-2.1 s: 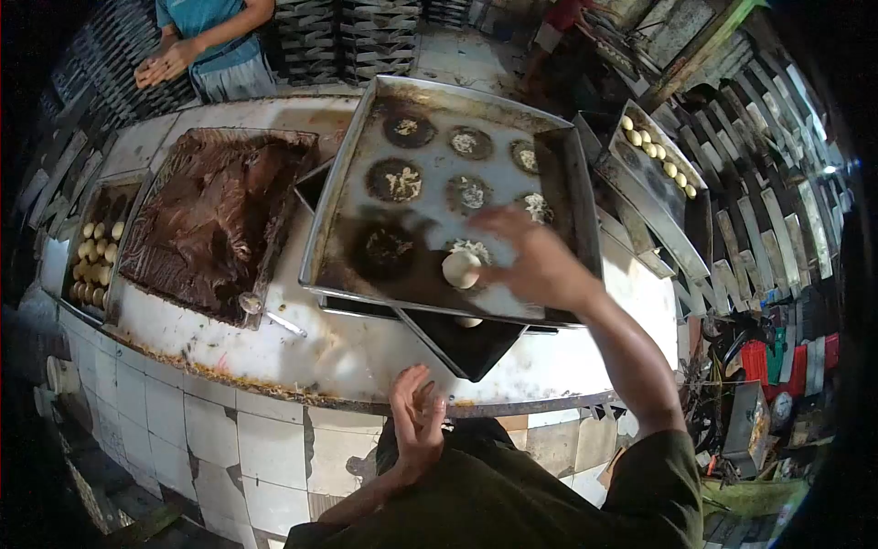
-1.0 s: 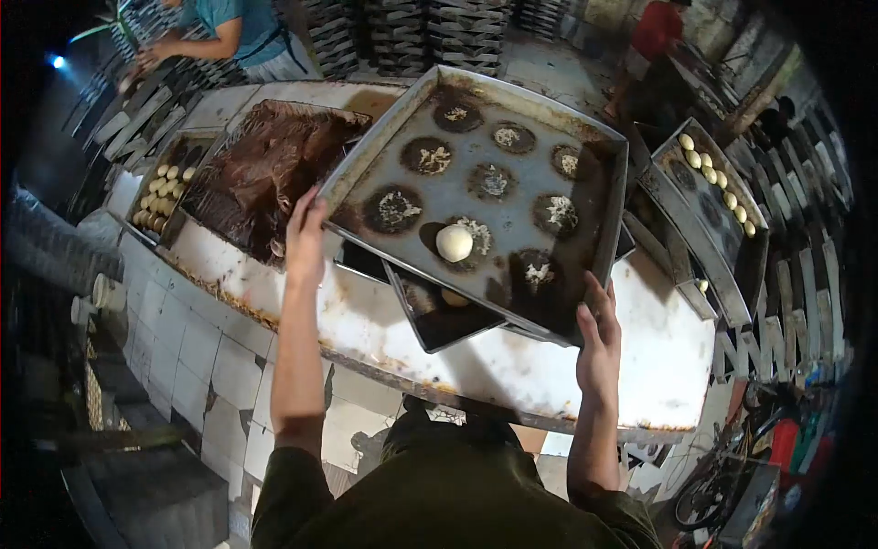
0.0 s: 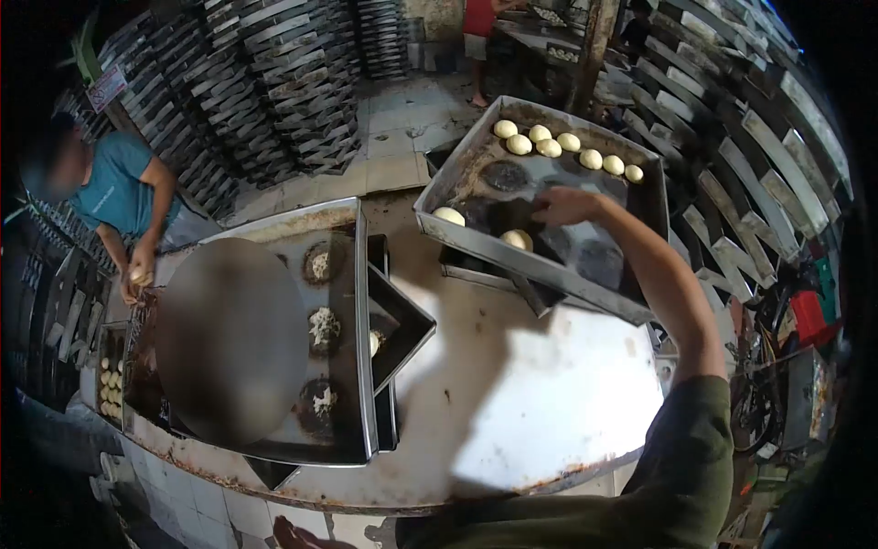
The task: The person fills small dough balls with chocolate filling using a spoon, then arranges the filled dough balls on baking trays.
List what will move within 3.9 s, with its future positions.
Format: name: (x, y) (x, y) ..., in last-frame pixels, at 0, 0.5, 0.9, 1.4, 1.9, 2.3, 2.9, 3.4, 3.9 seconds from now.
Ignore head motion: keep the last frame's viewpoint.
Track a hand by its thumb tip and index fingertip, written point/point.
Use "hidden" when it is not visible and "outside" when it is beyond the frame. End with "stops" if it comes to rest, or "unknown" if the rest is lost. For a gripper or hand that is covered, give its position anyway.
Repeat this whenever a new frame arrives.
metal spoon: (202, 432) (202, 432) (202, 432) (168, 465) (159, 411) (171, 435) (202, 434) stops
pale dough ball: (516, 242) (384, 521) outside (221, 497) (161, 458) (141, 438) (200, 512) (264, 543) (496, 449)
left hand: (290, 515)/(271, 502) outside/(365, 524) outside (220, 506)/(218, 493) (149, 458)/(157, 450) (127, 443)/(132, 435) (199, 511)/(202, 497) (246, 539)/(258, 531) (503, 456)/(505, 433)
right hand: (535, 214)/(541, 212) outside/(389, 546) (238, 518)/(247, 510) (180, 466)/(180, 464) (160, 419)/(165, 417) (176, 441)/(173, 437) (185, 520)/(184, 512) (261, 547)/(260, 542) (539, 437)/(538, 430)

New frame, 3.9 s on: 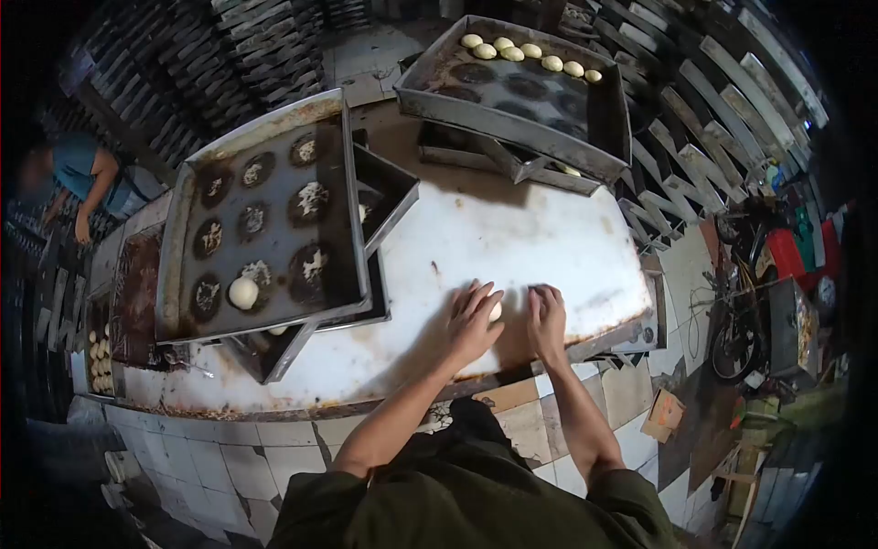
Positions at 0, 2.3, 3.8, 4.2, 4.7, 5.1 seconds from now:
metal spoon: (192, 365) hidden (159, 338) (150, 377) (188, 362) (188, 368)
pale dough ball: (491, 310) (312, 275) stops
pale dough ball: hidden (427, 93) (144, 404) (119, 375) (137, 401) (182, 456)
left hand: (498, 319)/(497, 292) (398, 394)/(396, 380) (140, 404)/(148, 397) (113, 385)/(119, 372) (128, 408)/(139, 388) (189, 454)/(176, 434)
right hand: (532, 294)/(530, 289) (425, 99)/(425, 88) (148, 351)/(148, 347) (138, 385)/(131, 380) (176, 372)/(173, 369) (178, 453)/(173, 447)

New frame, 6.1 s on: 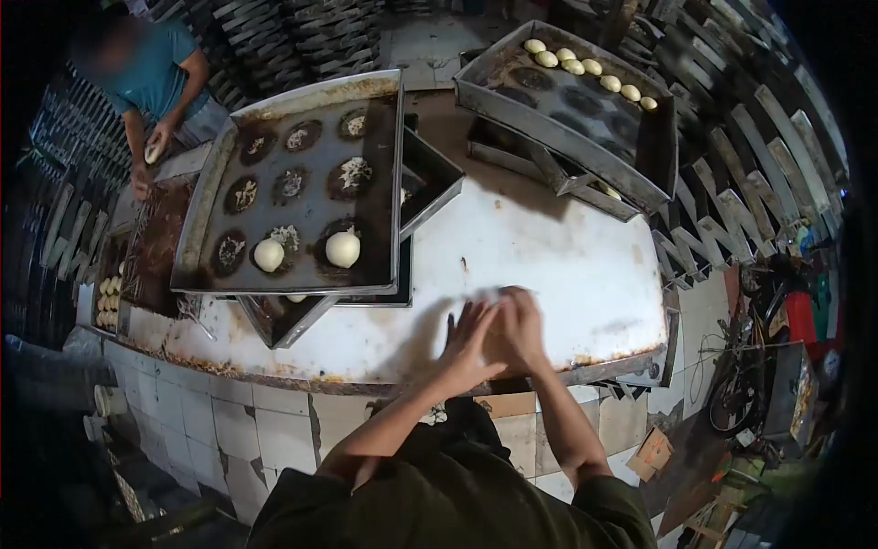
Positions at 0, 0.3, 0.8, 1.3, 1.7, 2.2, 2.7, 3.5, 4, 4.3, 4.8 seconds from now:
metal spoon: (198, 320) (198, 320) (198, 320) (198, 320) hidden hidden hidden (194, 312) (161, 283) (148, 305) (195, 311)
pale dough ball: (497, 327) (516, 303) (341, 369) (221, 256) stops
pale dough ball: (545, 59) (545, 59) (545, 59) (545, 59) (545, 59) (546, 59) (466, 102) (206, 408) (147, 354) (134, 338) (112, 326)
left hand: (495, 360)/(492, 306) (392, 395)/(372, 364) (304, 406)/(306, 382) (301, 416)/(310, 392) (439, 367)/(449, 341) (471, 326)/(475, 316) (410, 361)/(431, 340) (206, 406)/(202, 393) (143, 357)/(151, 346) (129, 339)/(138, 330) (106, 337)/(116, 318)
right hand: (507, 304)/(504, 297) (506, 308)/(507, 299) (329, 383)/(330, 358) (233, 225)/(232, 197) (374, 155)/(369, 151) (554, 61)/(559, 62) (462, 130)/(486, 105) (188, 322)/(191, 315) (160, 293)/(162, 291) (142, 303)/(147, 303) (197, 321)/(193, 315)

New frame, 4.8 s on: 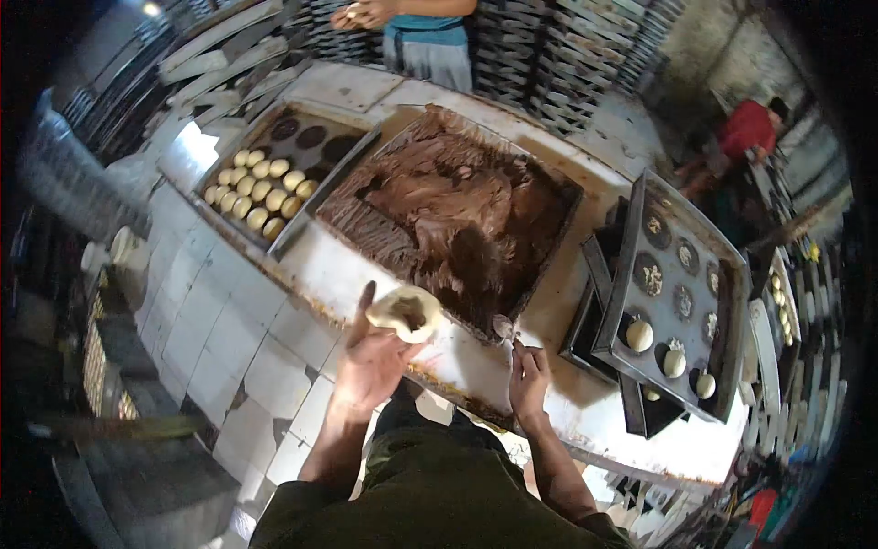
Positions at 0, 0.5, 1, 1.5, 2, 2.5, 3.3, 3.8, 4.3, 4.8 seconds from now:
pale dough ball: (405, 313) (470, 456) (577, 495) (692, 446) (694, 420) (718, 434) (688, 304) stops
pale dough ball: (777, 296) (777, 296) (777, 296) (777, 296) (777, 296) (777, 296) (777, 296) (785, 303) (586, 516) (505, 463)
left hand: (395, 333)/(387, 285) (476, 452)/(476, 427) (582, 497)/(587, 484) (691, 456)/(705, 443) (656, 472)/(660, 459) (636, 463)/(639, 453) (741, 444)/(740, 434) (735, 452)/(724, 443) (587, 514)/(590, 499) (513, 465)/(501, 444)
right hand: (516, 357)/(516, 347) (482, 483)/(488, 470) (590, 516)/(597, 508) (720, 437)/(713, 435) (694, 421)/(695, 416) (717, 444)/(721, 428) (787, 287)/(784, 285) (785, 302)/(785, 300) (612, 530)/(611, 526) (504, 363)/(511, 352)

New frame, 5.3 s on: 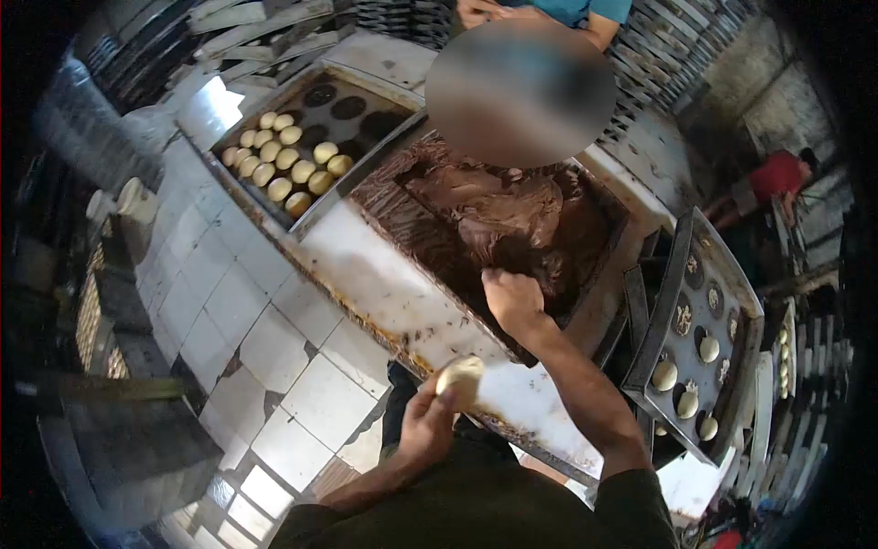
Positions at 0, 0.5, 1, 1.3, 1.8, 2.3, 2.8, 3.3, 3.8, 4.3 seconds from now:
metal spoon: (487, 270) (481, 325) (546, 363) (544, 365) (544, 365) (544, 365) (544, 365) (544, 365) (544, 365) hidden
pale dough ball: (460, 376) (461, 300) (522, 407) (533, 467) (566, 531) (694, 479) (682, 483) (672, 490) (727, 375) (725, 377)
left hand: (451, 391)/(461, 365) (428, 290)/(459, 290) (522, 408)/(527, 382) (537, 479)/(526, 438) (576, 539)/(582, 522) (703, 488)/(707, 477) (664, 500)/(669, 486) (652, 502)/(657, 491) (674, 518)/(685, 507) (718, 501)/(722, 491)
right hand: (493, 287)/(492, 280) (494, 346)/(492, 339) (559, 385)/(560, 375) (548, 461)/(542, 454) (590, 537)/(591, 527) (679, 509)/(685, 502) (682, 485)/(683, 482) (675, 489)/(675, 487) (737, 383)/(748, 363) (789, 374)/(790, 372)

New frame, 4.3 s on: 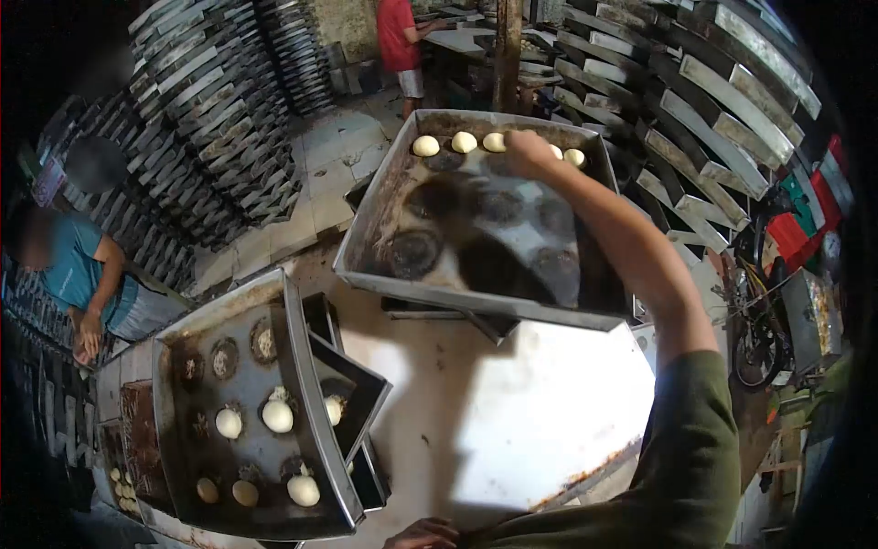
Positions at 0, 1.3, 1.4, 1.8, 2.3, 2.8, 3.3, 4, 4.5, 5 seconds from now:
metal spoon: hidden (214, 509) (213, 516) (173, 489) (171, 524) (213, 520) stops
pale dough ball: (525, 145) outside outside (187, 548) (157, 525) outside outside (488, 477) (492, 440) outside
left hand: outside/(437, 545) outside outside outside/(178, 543) (148, 527)/(149, 519) outside/(186, 542) outside (495, 489)/(497, 472) outside outside
right hand: (507, 158)/(509, 151) (224, 526)/(218, 516) (217, 531)/(212, 522) (170, 497)/(171, 494) (166, 530)/(160, 527) (207, 530)/(200, 522) outside (533, 484)/(536, 471) (478, 437)/(485, 440) outside

